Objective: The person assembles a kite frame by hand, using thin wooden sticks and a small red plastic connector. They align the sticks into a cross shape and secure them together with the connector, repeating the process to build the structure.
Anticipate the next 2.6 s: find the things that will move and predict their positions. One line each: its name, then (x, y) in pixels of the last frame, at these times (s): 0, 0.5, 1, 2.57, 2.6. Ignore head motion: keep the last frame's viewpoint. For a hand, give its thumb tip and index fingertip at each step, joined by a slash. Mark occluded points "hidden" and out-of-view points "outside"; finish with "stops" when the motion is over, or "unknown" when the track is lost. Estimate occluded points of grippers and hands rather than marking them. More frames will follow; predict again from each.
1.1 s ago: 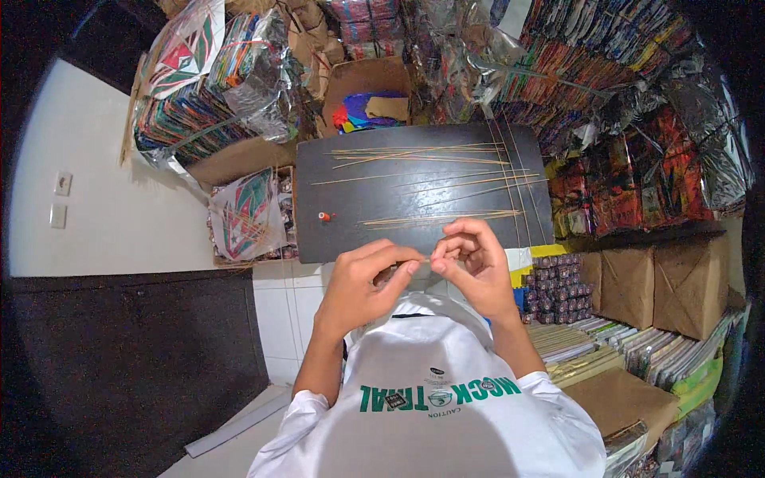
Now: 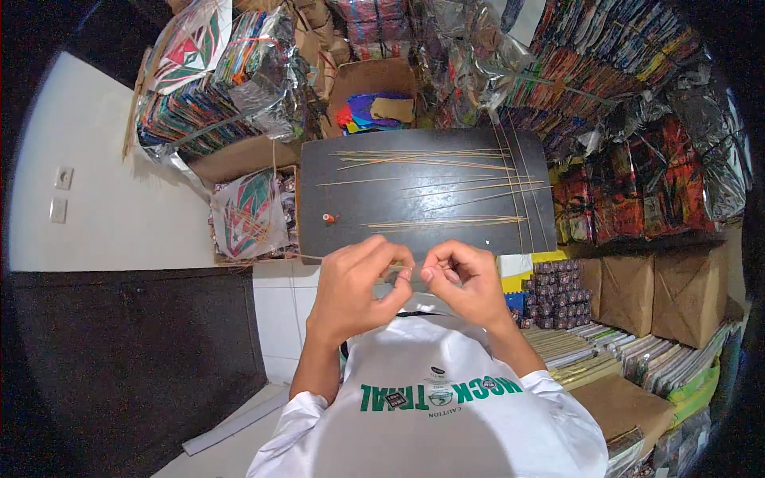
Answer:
cross-shaped kite frame of thin wooden sticks: (295, 255) (303, 251) (294, 249) (300, 236) (300, 236)
left hand: (404, 276)/(406, 263) (407, 283)/(408, 272) (394, 284)/(391, 275) (403, 282)/(405, 270) (403, 281)/(405, 270)

